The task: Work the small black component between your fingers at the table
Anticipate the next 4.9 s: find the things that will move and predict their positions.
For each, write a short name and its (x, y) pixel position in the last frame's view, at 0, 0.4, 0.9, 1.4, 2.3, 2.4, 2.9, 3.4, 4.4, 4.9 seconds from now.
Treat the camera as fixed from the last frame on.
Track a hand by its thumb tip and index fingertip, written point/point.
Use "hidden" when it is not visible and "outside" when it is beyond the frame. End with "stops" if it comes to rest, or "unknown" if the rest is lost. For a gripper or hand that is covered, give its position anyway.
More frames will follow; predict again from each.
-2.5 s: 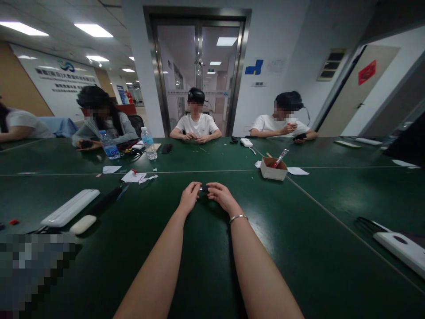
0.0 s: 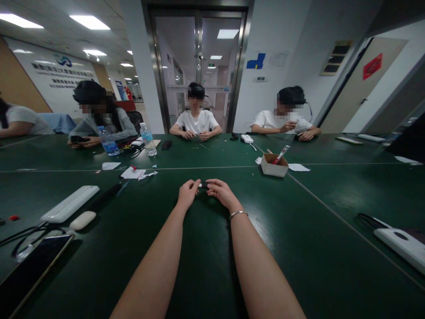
left hand: (200, 181)/(199, 189) (200, 183)/(200, 180) (195, 180)/(196, 182) (200, 182)/(200, 186) (199, 180)/(198, 192) (199, 180)/(198, 192) (198, 180)/(195, 193) (198, 180)/(195, 193) (200, 181)/(198, 189) (202, 186)/(202, 183)

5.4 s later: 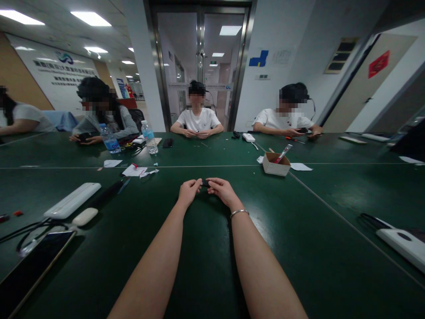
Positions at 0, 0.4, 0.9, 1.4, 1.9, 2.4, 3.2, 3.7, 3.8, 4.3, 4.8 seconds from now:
left hand: (201, 180)/(201, 188) (198, 177)/(195, 190) (200, 178)/(200, 183) (202, 181)/(202, 182) (201, 179)/(200, 184) (199, 177)/(198, 186) (197, 178)/(196, 189) (196, 177)/(196, 189) (198, 177)/(198, 189) (202, 182)/(204, 179) (201, 181)/(202, 182)

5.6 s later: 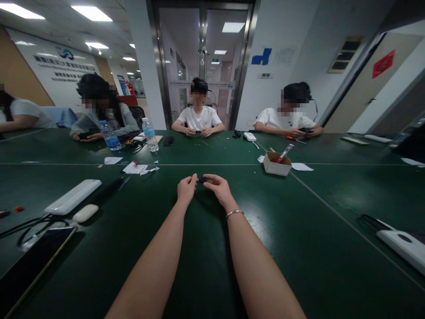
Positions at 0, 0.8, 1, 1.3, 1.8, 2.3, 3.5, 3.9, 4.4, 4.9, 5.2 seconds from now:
left hand: (196, 175)/(197, 185) (197, 175)/(198, 186) (199, 176)/(199, 185) (200, 178)/(201, 182) (201, 180)/(203, 178) stops
right hand: (204, 184)/(203, 176) (206, 181)/(205, 177) stops

